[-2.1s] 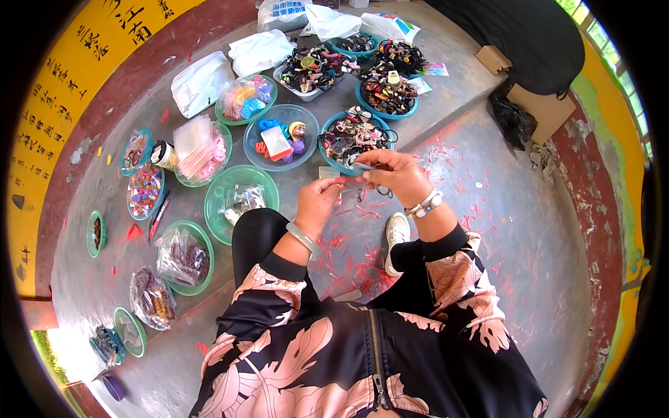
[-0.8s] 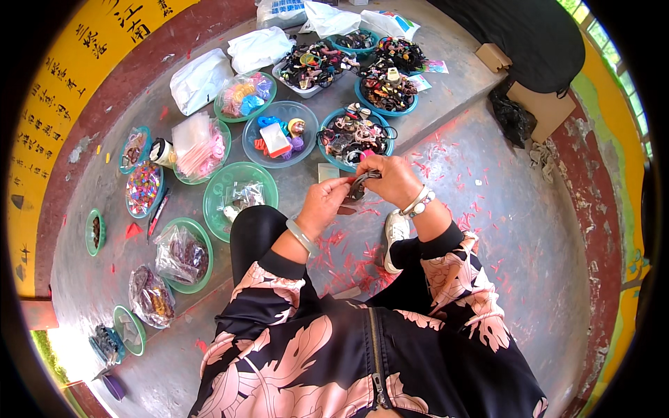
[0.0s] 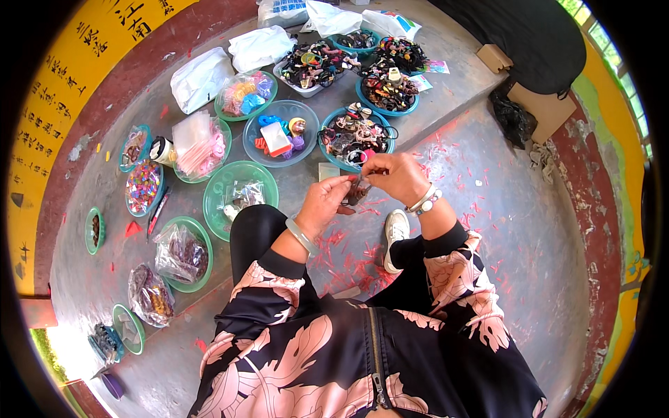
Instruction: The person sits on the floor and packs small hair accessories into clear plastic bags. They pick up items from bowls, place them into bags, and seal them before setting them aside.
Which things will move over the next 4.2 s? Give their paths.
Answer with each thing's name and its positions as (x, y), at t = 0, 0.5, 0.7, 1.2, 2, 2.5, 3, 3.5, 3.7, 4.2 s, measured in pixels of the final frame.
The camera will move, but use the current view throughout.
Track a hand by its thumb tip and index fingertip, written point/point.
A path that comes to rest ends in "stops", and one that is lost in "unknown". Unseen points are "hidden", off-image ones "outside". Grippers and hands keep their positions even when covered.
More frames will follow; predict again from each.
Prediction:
small clear plastic bag: (355, 191) (354, 196) (353, 196) (344, 179) (350, 182) (351, 182) (358, 168) (359, 179) (356, 176) (350, 184)
bunch of dark hair ties: (355, 194) (354, 199) (353, 199) (347, 187) (351, 189) (352, 188) (359, 179) (360, 186) (356, 183) (350, 188)
left hand: (348, 182)/(357, 178) (348, 180)/(358, 178) (347, 179)/(357, 177) (329, 168)/(340, 163) (339, 171)/(350, 172) (339, 169)/(349, 178) (352, 183)/(355, 179) (351, 178)/(359, 179) (343, 174)/(355, 176) (338, 170)/(353, 166)
right hand: (369, 180)/(365, 174) (363, 190)/(361, 185) (362, 193)/(359, 188) (355, 182)/(357, 172) (359, 173)/(363, 171) (353, 171)/(350, 166) (371, 151)/(368, 151) (372, 152)/(368, 157) (371, 153)/(365, 158) (363, 179)/(356, 162)

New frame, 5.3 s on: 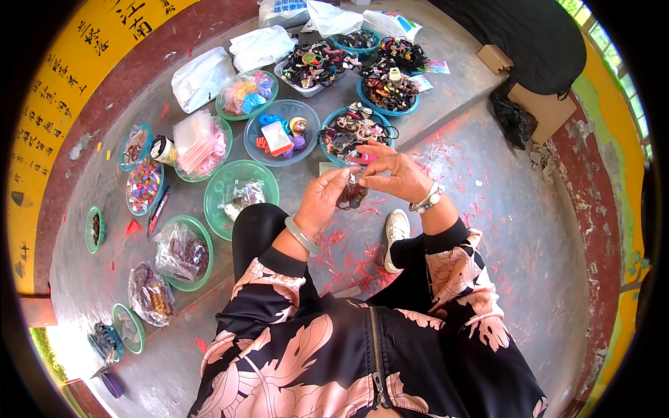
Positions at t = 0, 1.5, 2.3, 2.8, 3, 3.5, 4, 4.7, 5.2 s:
small clear plastic bag: (351, 189) (352, 182) (350, 178) (352, 175) (352, 176) (350, 174) (351, 176) hidden hidden
left hand: (344, 172)/(359, 172) (340, 168)/(353, 168) (343, 167)/(346, 163) (338, 166)/(346, 161) (337, 165)/(346, 162) (335, 163)/(344, 159) (337, 166)/(348, 164) (349, 181)/(356, 172) (348, 181)/(355, 173)
right hand: (367, 184)/(363, 176) (361, 165)/(359, 158) (366, 159)/(362, 158) (362, 161)/(361, 158) (363, 160)/(363, 157) (367, 159)/(361, 159) (363, 163)/(361, 160) (360, 178)/(359, 177) (359, 180)/(361, 178)

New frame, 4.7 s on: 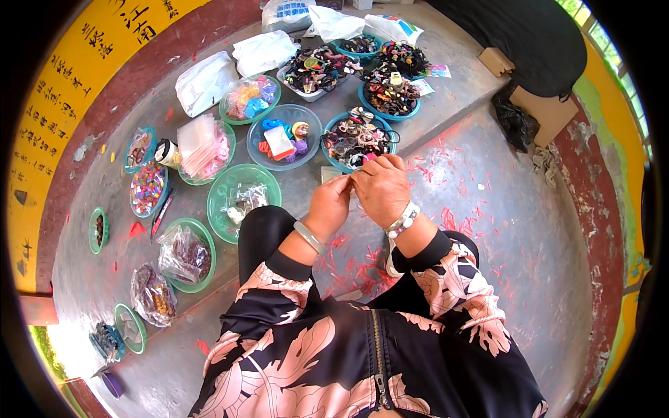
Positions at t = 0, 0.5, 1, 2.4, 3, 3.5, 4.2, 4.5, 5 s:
left hand: (349, 185)/(356, 177) (349, 186)/(355, 177) (350, 187)/(356, 178) (338, 176)/(348, 176) (344, 177)/(353, 176) (341, 180)/(349, 180) (334, 172)/(345, 172) (338, 175)/(350, 173) (347, 182)/(353, 176)
right hand: (360, 183)/(359, 181) (359, 184)/(360, 183) (358, 183)/(360, 181) (452, 159)/(453, 157) (475, 165)/(473, 162) (480, 147)/(467, 140) (389, 174)/(385, 163) (366, 181)/(364, 175) (367, 179)/(367, 177)

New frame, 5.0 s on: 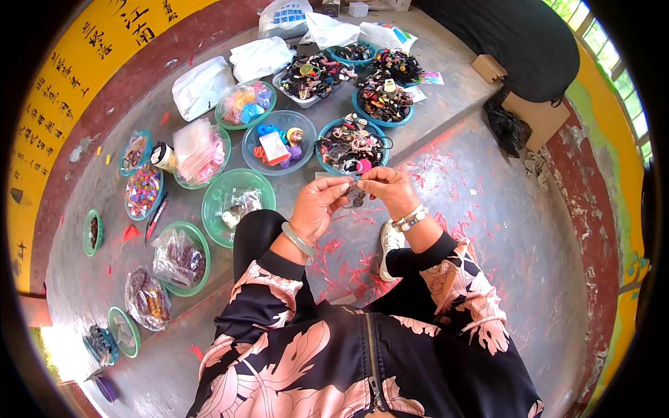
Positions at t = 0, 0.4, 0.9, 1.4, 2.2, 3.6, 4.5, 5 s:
small clear plastic bag: (354, 193) (355, 197) (355, 201) (354, 200) (353, 197) (285, 198) (236, 216) hidden
bunch of dark hair ties: (354, 196) (355, 202) (355, 206) (354, 204) (354, 201) (284, 202) (236, 218) hidden
left hand: (341, 185)/(347, 179) (339, 182)/(346, 180) (336, 184)/(346, 180) (338, 183)/(346, 182) (343, 184)/(350, 183) (270, 191)/(275, 185) (215, 210)/(221, 211) outside
right hand: (360, 182)/(360, 181) (362, 181)/(360, 178) (365, 182)/(358, 180) (367, 183)/(356, 183) (358, 184)/(357, 181) (384, 164)/(380, 174) (355, 183)/(355, 195) (342, 246)/(347, 243)

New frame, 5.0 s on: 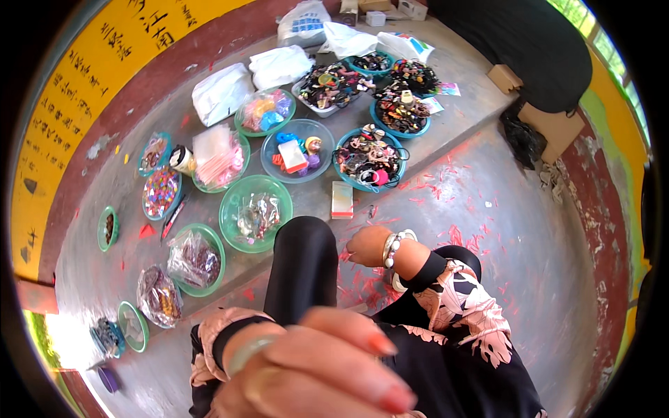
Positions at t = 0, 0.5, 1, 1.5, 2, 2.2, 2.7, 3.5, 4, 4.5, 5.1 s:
stack of clear bags with red strips: (293, 157) (293, 157) (293, 157) (293, 157) (293, 157) (293, 157) (300, 149) (370, 193) (365, 198) (362, 197) (369, 198)
left hand: outside outside outside (284, 144)/(280, 146) (279, 162)/(283, 169) (286, 164)/(287, 167) (298, 157)/(294, 161) (361, 183)/(367, 182) (358, 184)/(365, 183) (355, 183)/(363, 183) (365, 190)/(370, 185)
right hand: (357, 255)/(361, 253) (362, 252)/(368, 249) (359, 253)/(362, 249) (354, 259)/(354, 257) (355, 262)/(353, 261) (356, 262)/(356, 260) (357, 252)/(355, 249) (378, 177)/(377, 178) (376, 178)/(380, 179) (374, 183)/(376, 182) (383, 173)/(384, 174)

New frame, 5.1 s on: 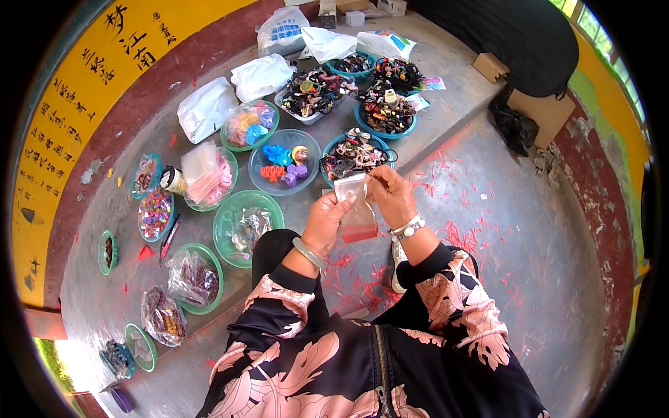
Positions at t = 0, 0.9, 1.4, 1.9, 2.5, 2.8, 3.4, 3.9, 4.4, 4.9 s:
stack of clear bags with red strips: (355, 208) (360, 205) (341, 196) (293, 168) stops
small clear plastic bag: hidden (375, 187) (411, 151) (386, 156) (364, 189) (353, 181) (353, 191) (352, 189) (349, 189) (346, 180)
left hand: (351, 199)/(356, 193) (359, 207)/(361, 193) (337, 194)/(339, 181) (289, 163)/(279, 160) (352, 201)/(361, 188) (337, 188)/(341, 187) (345, 193)/(348, 193) (342, 193)/(345, 192) (338, 190)/(338, 192) (346, 190)/(346, 189)
right hand: (369, 180)/(370, 181) (395, 166)/(387, 171) (424, 156)/(417, 158) (404, 159)/(398, 164) (377, 182)/(374, 191) (375, 173)/(374, 178) (362, 191)/(362, 191) (361, 192)/(363, 192) (359, 192)/(359, 194) (364, 185)/(369, 185)

